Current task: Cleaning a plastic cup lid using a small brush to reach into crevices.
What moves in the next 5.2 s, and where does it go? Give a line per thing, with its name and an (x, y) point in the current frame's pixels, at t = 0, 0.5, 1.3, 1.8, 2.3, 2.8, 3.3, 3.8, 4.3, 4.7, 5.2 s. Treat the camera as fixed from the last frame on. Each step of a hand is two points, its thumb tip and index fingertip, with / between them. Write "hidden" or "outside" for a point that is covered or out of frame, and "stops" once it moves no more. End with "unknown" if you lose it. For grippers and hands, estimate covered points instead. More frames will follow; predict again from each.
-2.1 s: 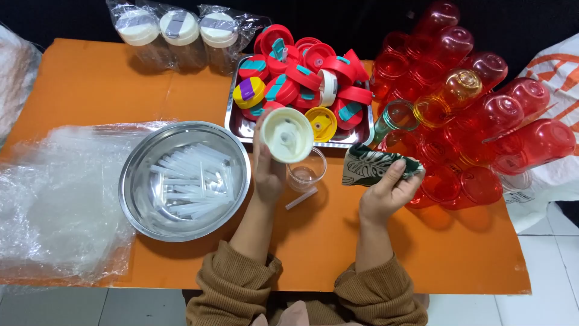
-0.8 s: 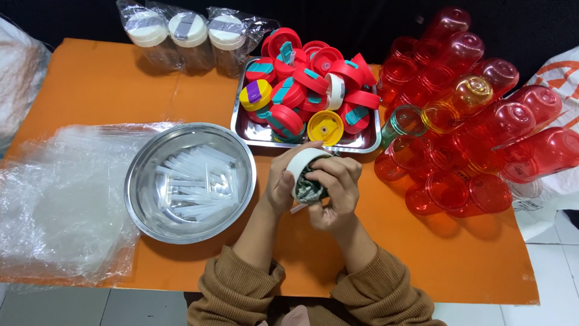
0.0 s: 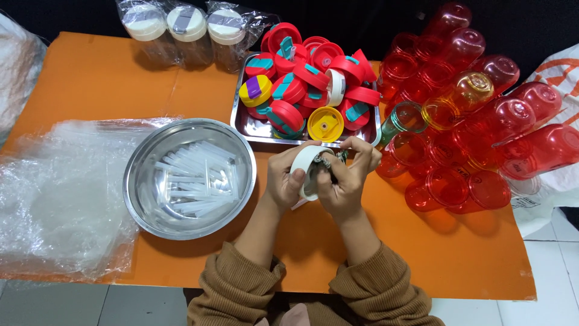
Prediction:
white cup lid with gray flap: (309, 169) (311, 173) (310, 174) (313, 171) (311, 173) (299, 162) (285, 156) (286, 154) (286, 157) (288, 145) (293, 150)
green leaf-patterned cloth: (326, 166) (326, 170) (318, 176) (322, 176) (322, 173) (326, 169) (305, 171) (306, 165) (300, 174) stops
left hand: (300, 171)/(320, 141) (303, 168)/(326, 149) (302, 163)/(327, 150) (306, 157)/(325, 148) (300, 157)/(327, 152) (270, 142)/(305, 149) (265, 146)/(297, 136) (264, 144)/(293, 128) (256, 147)/(285, 124) (259, 145)/(271, 112) (264, 150)/(283, 123)
right hand: (323, 167)/(324, 160) (323, 169)/(323, 169) (310, 173)/(313, 173) (311, 173)/(313, 171) (312, 173)/(314, 171) (326, 176)/(328, 166) (299, 170)/(299, 166) (299, 174)/(296, 159) (296, 179)/(297, 167) (300, 170)/(296, 166) (290, 176)/(285, 162)

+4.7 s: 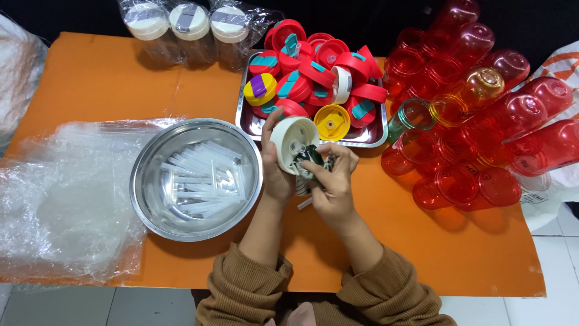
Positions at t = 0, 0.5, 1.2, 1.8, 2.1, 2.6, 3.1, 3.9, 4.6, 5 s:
white cup lid with gray flap: (295, 145) (300, 149) (302, 149) (306, 163) (305, 160) (300, 154) (303, 160) (298, 155) (295, 158) (321, 147)
green leaf-patterned cloth: (310, 167) (309, 171) (339, 157) (327, 165) (330, 160) (314, 174) (326, 170) (320, 171) (317, 174) (328, 175)
left hand: (266, 144)/(277, 111) (270, 150)/(289, 122) (268, 139)/(296, 117) (281, 138)/(319, 132) (274, 140)/(314, 127) (267, 140)/(296, 118) (267, 145)/(306, 127) (268, 128)/(296, 123) (259, 132)/(289, 123) (302, 149)/(330, 127)
right hand: (307, 170)/(303, 166) (298, 177)/(292, 162) (337, 160)/(328, 148) (320, 171)/(311, 159) (321, 167)/(313, 153) (302, 181)/(304, 173) (314, 182)/(319, 168) (298, 183)/(312, 169) (292, 188)/(309, 173) (308, 184)/(323, 173)

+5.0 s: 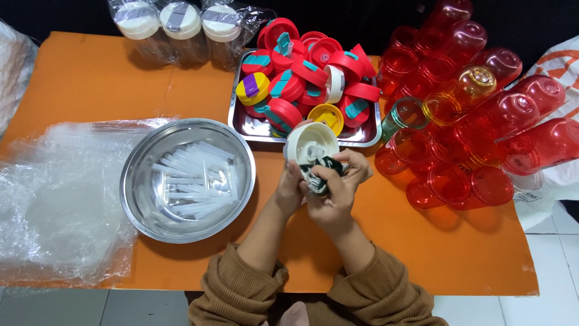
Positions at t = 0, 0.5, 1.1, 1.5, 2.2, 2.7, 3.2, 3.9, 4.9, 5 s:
white cup lid with gray flap: (311, 147) (293, 161) (296, 158) (292, 157) (289, 155) (294, 153) (297, 157) (301, 147) (303, 155) (303, 157)
green leaf-patterned cloth: (319, 175) (316, 173) (305, 180) (312, 172) (295, 179) (290, 180) (306, 178) (309, 174) (320, 170) (325, 166)
left hand: (292, 148)/(320, 126) (264, 163)/(298, 131) (260, 160)/(277, 122) (257, 154)/(285, 123) (259, 155)/(283, 123) (266, 155)/(289, 127) (269, 156)/(292, 127) (272, 143)/(295, 119) (278, 149)/(313, 128) (276, 154)/(311, 127)
right hand: (299, 183)/(314, 172) (296, 192)/(306, 173) (290, 195)/(295, 181) (296, 182)/(303, 176) (284, 187)/(295, 178) (285, 195)/(286, 178) (298, 187)/(302, 180) (301, 180)/(306, 171) (312, 174)/(317, 169) (315, 168)/(321, 165)

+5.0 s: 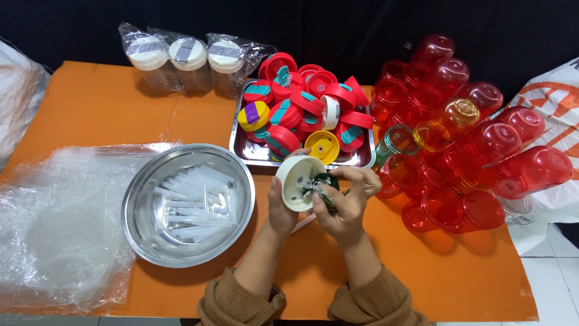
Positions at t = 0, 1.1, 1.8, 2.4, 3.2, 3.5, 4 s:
white cup lid with gray flap: (301, 182) (297, 178) (301, 189) (298, 181) (290, 175) (301, 185) (313, 197)
green leaf-patterned cloth: (323, 190) (301, 206) (325, 192) (305, 210) (302, 207) (326, 186) (332, 186)
left hand: (276, 179)/(309, 153) (256, 158)/(300, 153) (285, 186)/(306, 162) (277, 178)/(300, 160) (266, 169)/(297, 147) (282, 178)/(316, 161) (294, 177)/(328, 197)
right hand: (314, 193)/(319, 189) (292, 212)/(299, 204) (321, 191)/(321, 188) (297, 210)/(300, 203) (295, 210)/(297, 203) (323, 193)/(322, 179) (329, 190)/(321, 180)

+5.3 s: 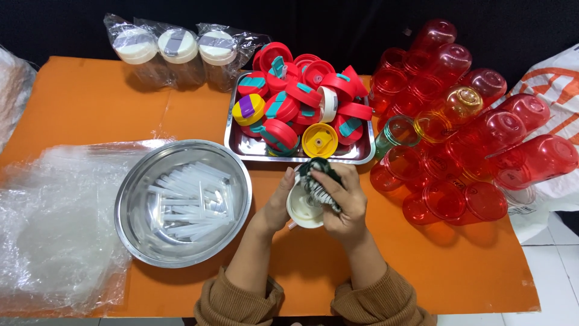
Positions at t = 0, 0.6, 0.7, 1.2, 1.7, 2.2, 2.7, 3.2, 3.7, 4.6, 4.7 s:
white cup lid with gray flap: (308, 201) (280, 176) (283, 178) (273, 168) (312, 170) (306, 173) (310, 175) (299, 163) (298, 171) (301, 173) (303, 180)
green leaf-patterned cloth: (320, 182) (311, 186) (316, 185) (294, 198) (314, 198) (344, 198) (338, 191) (306, 190) (325, 189) (322, 195) (336, 191)
left hand: (288, 164)/(329, 177) (243, 163)/(281, 152) (246, 158)/(285, 158) (238, 163)/(266, 149) (299, 184)/(301, 137) (280, 181)/(300, 148) (313, 201)/(314, 153) (294, 179)/(282, 143) (295, 191)/(285, 146) (299, 205)/(289, 151) (295, 211)/(296, 154)
right hand: (324, 188)/(313, 174) (317, 192)/(307, 176) (323, 192)/(311, 175) (301, 206)/(288, 188) (311, 205)/(309, 189) (340, 206)/(352, 194) (335, 197)/(332, 179) (311, 207)/(297, 191) (331, 195)/(321, 183) (332, 204)/(321, 192) (339, 194)/(333, 181)

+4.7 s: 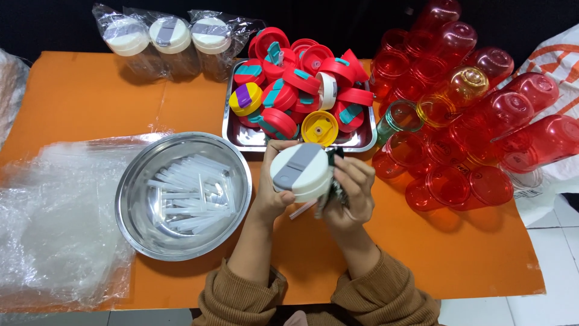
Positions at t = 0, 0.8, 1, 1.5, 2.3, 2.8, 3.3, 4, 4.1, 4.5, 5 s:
white cup lid with gray flap: (300, 170) (297, 166) (299, 162) (301, 163) (295, 166) (295, 171) (306, 153) (299, 154) (300, 154) (301, 163) (302, 171)
green leaf-patterned cloth: (334, 180) (329, 183) (321, 193) (327, 188) (324, 185) (325, 187) (300, 189) (299, 190) (303, 192) (330, 173) (332, 174)
left hand: (292, 202)/(292, 143) (268, 165)/(291, 132) (262, 167)/(278, 133) (281, 181)/(296, 137) (277, 175)/(296, 144) (253, 159)/(290, 135) (276, 168)/(293, 143) (280, 170)/(288, 142) (283, 174)/(287, 141) (279, 191)/(306, 138) (272, 191)/(301, 139)
right hand: (338, 183)/(331, 170) (338, 186)/(327, 176) (327, 198)/(320, 187) (329, 194)/(332, 181) (327, 187)/(327, 175) (327, 185)/(328, 176) (308, 208)/(297, 192) (294, 214)/(291, 187) (286, 223)/(295, 186) (328, 179)/(325, 179) (341, 177)/(331, 178)

